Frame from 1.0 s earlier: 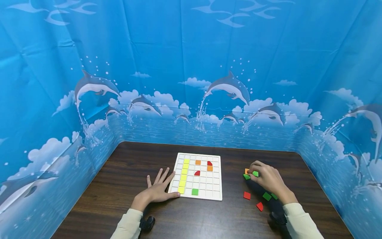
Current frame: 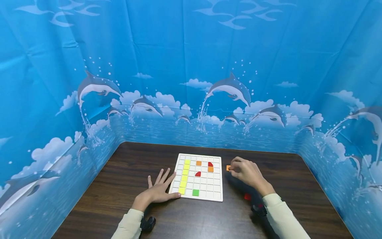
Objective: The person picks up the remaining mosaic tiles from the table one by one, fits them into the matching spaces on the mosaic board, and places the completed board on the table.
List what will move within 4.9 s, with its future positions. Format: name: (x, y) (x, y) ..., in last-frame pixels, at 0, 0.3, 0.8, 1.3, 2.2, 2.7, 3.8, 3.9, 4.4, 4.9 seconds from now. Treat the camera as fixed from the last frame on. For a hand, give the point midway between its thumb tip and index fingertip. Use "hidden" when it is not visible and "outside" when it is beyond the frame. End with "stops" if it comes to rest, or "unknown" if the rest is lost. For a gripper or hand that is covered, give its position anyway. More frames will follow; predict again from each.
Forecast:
orange square tile: (229, 168) (224, 167) (215, 165) (210, 165) (205, 164) stops
right hand: (226, 172) (220, 171) (212, 169) (206, 167) (200, 166) (201, 166) (205, 166) (206, 166) (211, 167) (221, 170)

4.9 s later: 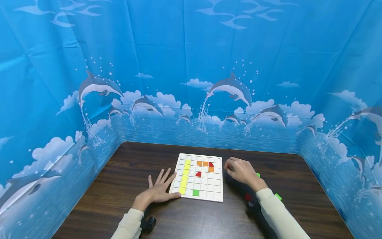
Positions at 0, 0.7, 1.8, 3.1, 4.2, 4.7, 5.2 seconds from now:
red square tile: (248, 197) (248, 197) (248, 197) (247, 196) (234, 187) (226, 183) (219, 180)
right hand: (222, 170) (235, 176) (243, 200) (245, 201) (232, 191) (224, 188) (216, 185)

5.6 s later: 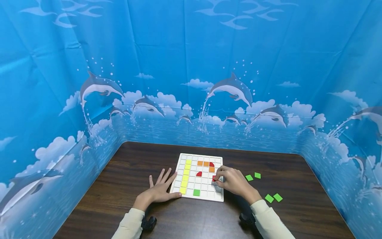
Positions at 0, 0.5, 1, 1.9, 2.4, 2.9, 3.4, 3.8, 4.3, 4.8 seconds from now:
red square tile: (214, 179) (209, 175) (206, 174) stops
right hand: (211, 183) (206, 179) (202, 176) (201, 178) (201, 178) (203, 178) (212, 178) (222, 178) (237, 183) (250, 194)

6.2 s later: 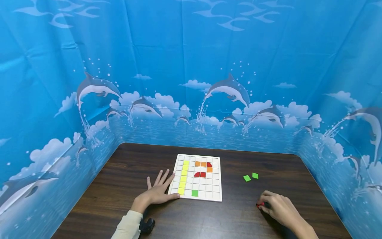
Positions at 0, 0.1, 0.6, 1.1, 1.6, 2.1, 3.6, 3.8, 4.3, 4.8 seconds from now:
red quarter-circle tile: (260, 205) (260, 205) (256, 202) (251, 196) (243, 191) (236, 186) (212, 176) (210, 176) stops
right hand: (255, 209) (255, 209) (252, 204) (246, 199) (239, 194) (231, 190) (208, 179) stops

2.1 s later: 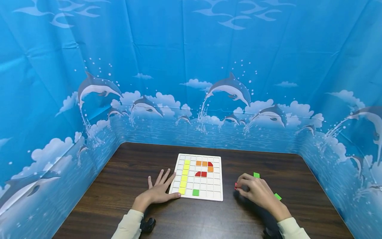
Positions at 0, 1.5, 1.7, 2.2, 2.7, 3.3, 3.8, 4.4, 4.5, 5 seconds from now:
red quarter-circle tile: (237, 186) (213, 176) (211, 176) stops
right hand: (232, 189) (209, 178) (207, 178) (206, 177) (206, 179) (206, 180) (210, 180) (226, 178) (231, 178) (250, 177)

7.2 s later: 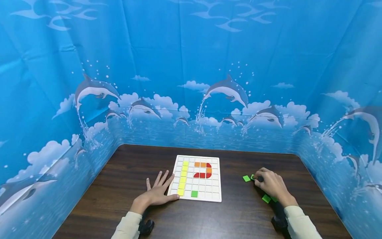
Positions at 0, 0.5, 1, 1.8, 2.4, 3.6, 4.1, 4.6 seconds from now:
green square tile: (254, 177) (250, 177) (242, 177) (228, 176) (217, 177) (198, 180) stops
right hand: (250, 181) (246, 181) (239, 181) (224, 180) (213, 181) (195, 183) (192, 183) (191, 183)

